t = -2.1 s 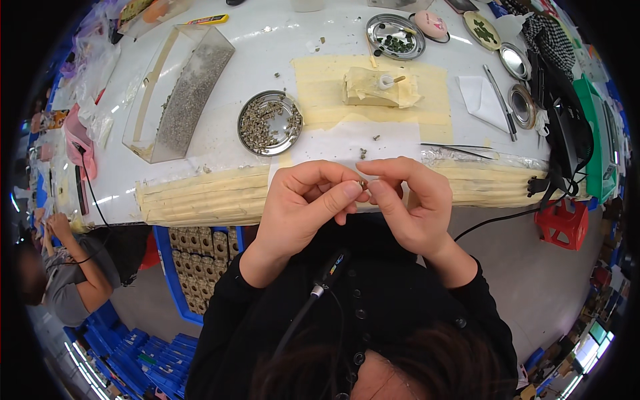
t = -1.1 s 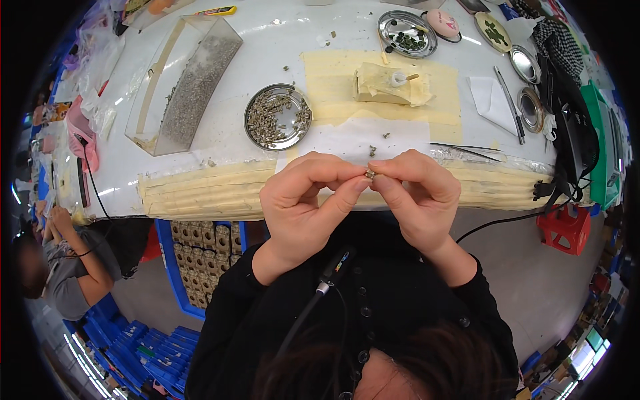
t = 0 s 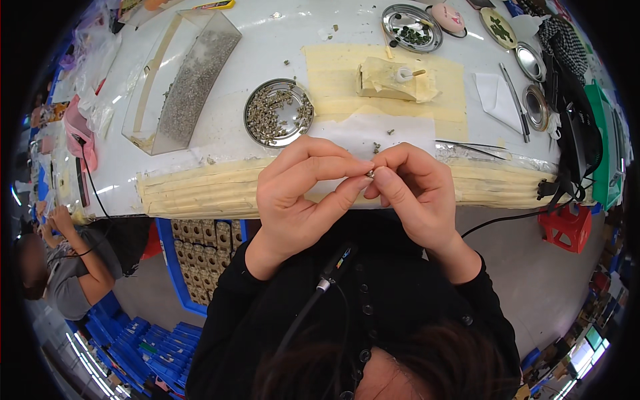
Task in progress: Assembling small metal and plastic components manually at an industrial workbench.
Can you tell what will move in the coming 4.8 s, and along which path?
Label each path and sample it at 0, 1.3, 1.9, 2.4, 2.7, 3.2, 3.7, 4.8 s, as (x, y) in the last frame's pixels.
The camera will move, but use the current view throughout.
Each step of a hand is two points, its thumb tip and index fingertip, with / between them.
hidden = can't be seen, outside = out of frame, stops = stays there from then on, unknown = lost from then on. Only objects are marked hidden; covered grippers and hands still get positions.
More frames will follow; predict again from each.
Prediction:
small metal jewelry component: (371, 174) (371, 172) (362, 163) (361, 163) (368, 170) (369, 170) (369, 169) (356, 164)
glue applicator needle with tan handle: (418, 73) (418, 73) (418, 73) (453, 125) (426, 162) (421, 162) (419, 161) (418, 71)
left hand: (355, 180)/(360, 163) (356, 180)/(359, 164) (347, 170)/(349, 162) (344, 168)/(347, 160) (357, 174)/(355, 164) (357, 174)/(356, 166) (357, 173)/(357, 165) (346, 168)/(347, 159)
right hand: (376, 174)/(368, 174) (377, 171)/(371, 172) (440, 92)/(446, 82) (450, 121)/(458, 113) (429, 166)/(424, 145) (420, 167)/(420, 148) (419, 163)/(419, 147) (416, 95)/(418, 85)

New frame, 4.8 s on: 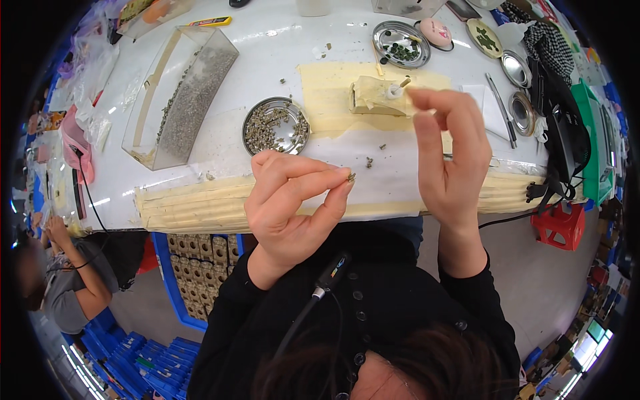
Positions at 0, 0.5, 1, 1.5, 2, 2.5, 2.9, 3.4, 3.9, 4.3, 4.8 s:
small metal jewelry component: (351, 178) (355, 180) (358, 179) (360, 182) (360, 182) (363, 186) (365, 185) (365, 184) (361, 183) (365, 199) (360, 182)
left hand: (342, 183)/(343, 173) (341, 184)/(346, 177) (341, 183)/(348, 176) (347, 187)/(353, 179) (350, 189)/(354, 180) (351, 192)/(356, 184) (351, 189)/(357, 183) (351, 189)/(357, 181) (347, 188)/(353, 180) (354, 202)/(357, 194) (338, 187)/(351, 179)
right hand: (406, 111)/(408, 102) (361, 177)/(362, 178) (366, 175)/(363, 176) (367, 178)/(360, 180) (369, 178)/(361, 180) (371, 180)/(364, 182) (375, 181)/(367, 181) (374, 182)/(367, 180) (368, 191)/(371, 181) (373, 190)/(365, 193) (363, 193)/(368, 180)

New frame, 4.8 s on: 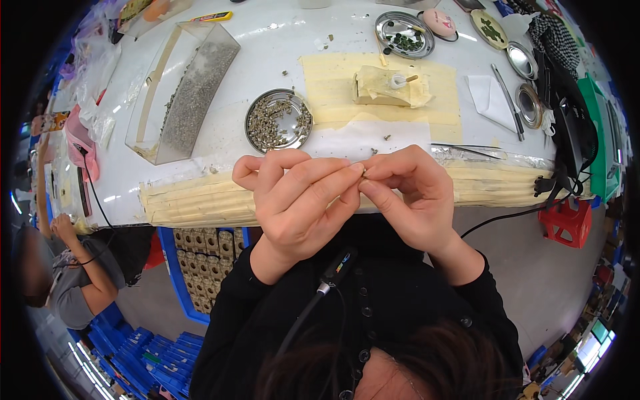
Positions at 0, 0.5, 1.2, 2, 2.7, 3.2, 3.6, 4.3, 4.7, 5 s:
left hand: (341, 179)/(355, 170) (350, 182)/(359, 174) (344, 178)/(354, 170) (354, 182)/(359, 174) (349, 180)/(357, 169) (355, 184)/(356, 176) (351, 184)/(358, 175) (347, 178)/(354, 170) (355, 183)/(357, 177) (351, 183)/(356, 176)
right hand: (367, 184)/(371, 171) (376, 169)/(367, 160) (370, 177)/(369, 170) (377, 170)/(370, 174) (371, 172)/(367, 168) (375, 169)/(362, 174) (375, 171)/(365, 174) (375, 168)/(365, 170) (373, 168)/(361, 174) (370, 173)/(359, 175)

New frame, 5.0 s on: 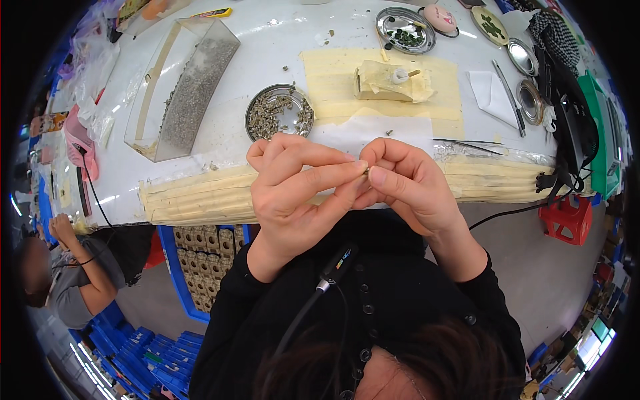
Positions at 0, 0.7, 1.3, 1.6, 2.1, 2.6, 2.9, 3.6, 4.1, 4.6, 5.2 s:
small metal jewelry component: (367, 172) (363, 164) (361, 164) (365, 172) (364, 172) (364, 171) (366, 174) (368, 194) (368, 178) stops
left hand: (353, 178)/(358, 171) (349, 173)/(353, 167) (345, 176)/(349, 169) (349, 179)/(355, 173) (350, 179)/(356, 171) (353, 178)/(358, 169) (353, 180)/(357, 175) (360, 202)/(360, 188) (351, 185)/(357, 176) (346, 180)/(356, 174) (353, 181)/(357, 176)
right hand: (372, 168)/(361, 170) (373, 169)/(372, 164) (365, 170)/(369, 164) (375, 162)/(365, 170) (376, 166)/(368, 170) (373, 168)/(367, 170) (374, 172)/(370, 174) (376, 182)/(369, 185) (376, 175)/(369, 171) stops

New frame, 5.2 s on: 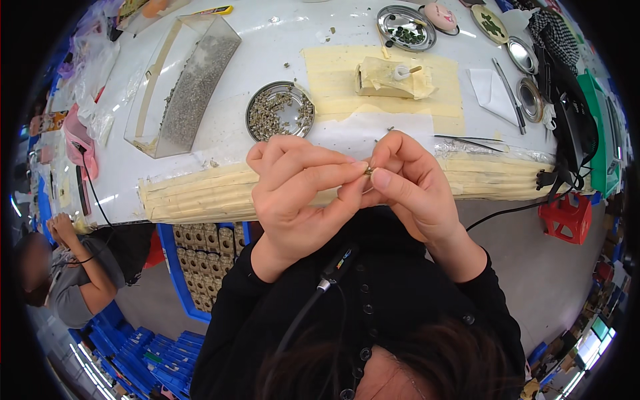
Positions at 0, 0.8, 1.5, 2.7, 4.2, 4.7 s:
small metal jewelry component: (369, 171) (368, 169) (368, 172) (361, 164) (360, 159) (364, 164)
left hand: (355, 178)/(359, 172) (356, 176)/(358, 167) (355, 178)/(356, 172) (340, 174)/(350, 164) stops
right hand: (378, 170)/(372, 167) (380, 164)/(369, 166) (378, 164)/(368, 167) (365, 170)/(369, 160) (368, 164)/(367, 155) unknown

